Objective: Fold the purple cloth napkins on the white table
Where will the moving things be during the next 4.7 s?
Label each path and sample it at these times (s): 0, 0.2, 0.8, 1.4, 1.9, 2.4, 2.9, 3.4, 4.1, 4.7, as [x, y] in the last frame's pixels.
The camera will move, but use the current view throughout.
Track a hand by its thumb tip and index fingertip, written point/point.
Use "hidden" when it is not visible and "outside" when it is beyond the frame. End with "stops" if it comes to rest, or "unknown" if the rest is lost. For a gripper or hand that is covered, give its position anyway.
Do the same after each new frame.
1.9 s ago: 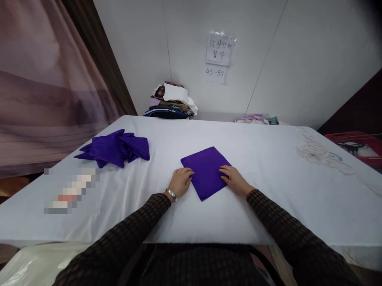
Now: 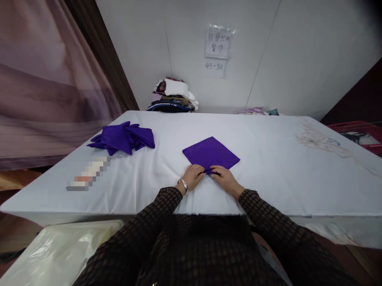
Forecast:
purple cloth napkin: [211, 155] [211, 155] [210, 154] [210, 161] [210, 160] [207, 158] [206, 159] [206, 159] [212, 176] [202, 158]
left hand: [205, 173]/[206, 174] [206, 174]/[206, 171] [205, 173]/[207, 173] [208, 187]/[210, 174] [195, 171]/[197, 164] [189, 164]/[187, 158] [187, 164]/[187, 159] [192, 164]/[189, 162] [188, 163]/[187, 163] [175, 149]/[174, 149]
right hand: [212, 175]/[209, 173] [212, 173]/[211, 174] [211, 173]/[208, 174] [218, 182]/[213, 181] [218, 157]/[222, 160] [210, 149]/[210, 150] [211, 149]/[209, 144] [215, 158]/[213, 151] [227, 163]/[226, 156] [212, 149]/[210, 143]

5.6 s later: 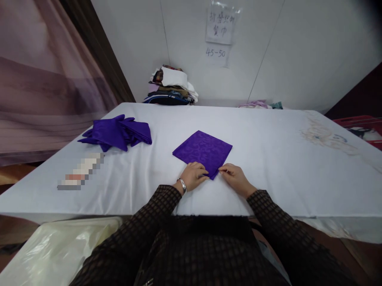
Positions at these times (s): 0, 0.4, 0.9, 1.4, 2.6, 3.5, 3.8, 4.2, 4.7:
left hand: [210, 178]/[210, 175] [208, 174]/[209, 175] [206, 170]/[207, 171] [205, 168]/[206, 170] [204, 167]/[205, 169] [206, 158]/[207, 159] [205, 159]/[206, 160] [206, 160]/[207, 161] [208, 162]/[208, 161]
right hand: [222, 172]/[218, 171] [219, 177]/[213, 175] [214, 175]/[210, 175] [213, 174]/[209, 174] [213, 172]/[210, 173] [211, 159]/[208, 159] stops

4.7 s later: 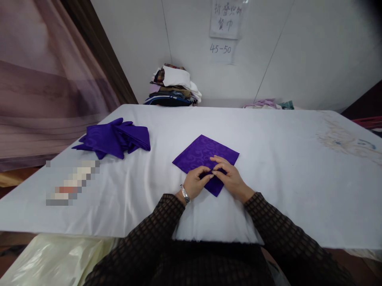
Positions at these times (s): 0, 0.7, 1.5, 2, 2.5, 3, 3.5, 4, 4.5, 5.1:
purple cloth napkin: [206, 159] [207, 159] [205, 158] [206, 159] [206, 159] [206, 158] [205, 154] [204, 154] [204, 152] [217, 155]
left hand: [212, 175]/[212, 173] [206, 167]/[204, 168] [211, 174]/[213, 172] [211, 174]/[213, 173] [211, 171]/[211, 171] [210, 170]/[211, 170] [213, 170]/[215, 170] [216, 166]/[217, 166] [216, 164]/[217, 165] [196, 162]/[197, 160]
right hand: [215, 171]/[213, 172] [219, 192]/[213, 191] [219, 177]/[214, 175] [218, 174]/[214, 174] [223, 183]/[217, 179] [219, 192]/[216, 196] [220, 173]/[217, 176] [220, 161]/[215, 163] [218, 166]/[215, 158] [233, 141]/[231, 143]

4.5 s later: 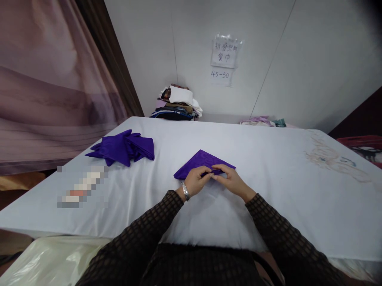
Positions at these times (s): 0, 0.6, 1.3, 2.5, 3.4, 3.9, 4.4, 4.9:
purple cloth napkin: [202, 163] [214, 166] [210, 130] [205, 173] stops
left hand: [212, 174]/[213, 175] [195, 171]/[196, 170] [181, 132]/[182, 131] [218, 212]/[218, 189] [219, 214]/[220, 193] [212, 196]/[215, 188] [194, 180]/[187, 169] [209, 186]/[206, 171]
right hand: [214, 176]/[212, 169] [226, 155]/[225, 157] [236, 123]/[236, 124] [223, 202]/[217, 201] [210, 168]/[215, 158] [201, 177]/[204, 168] stops

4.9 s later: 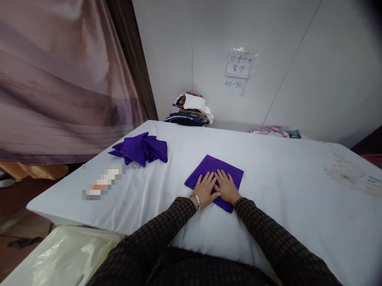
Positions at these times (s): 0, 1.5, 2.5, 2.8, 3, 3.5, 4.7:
left hand: [220, 193]/[217, 177] [210, 178]/[201, 167] [212, 162]/[213, 156] [214, 165]/[211, 158] [215, 164]/[211, 158] [215, 164]/[211, 157] [199, 189]/[194, 177]

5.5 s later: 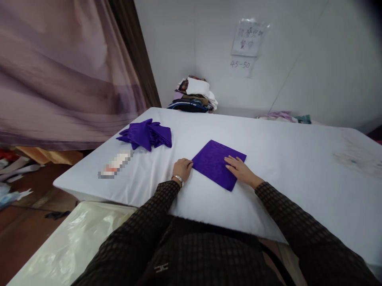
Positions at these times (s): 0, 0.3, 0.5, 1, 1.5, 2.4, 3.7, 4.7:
left hand: [191, 163]/[193, 162] [193, 164]/[195, 163] [210, 176]/[212, 175] [227, 185]/[228, 186] [230, 186]/[230, 187] [230, 189]/[230, 189] [204, 164]/[205, 158] [196, 163]/[192, 155]
right hand: [227, 166]/[222, 160] [245, 176]/[237, 168] [241, 181]/[233, 175] [239, 186]/[235, 183] [238, 187]/[233, 184] [236, 189]/[230, 186] [223, 157]/[224, 159] [219, 149]/[219, 144]

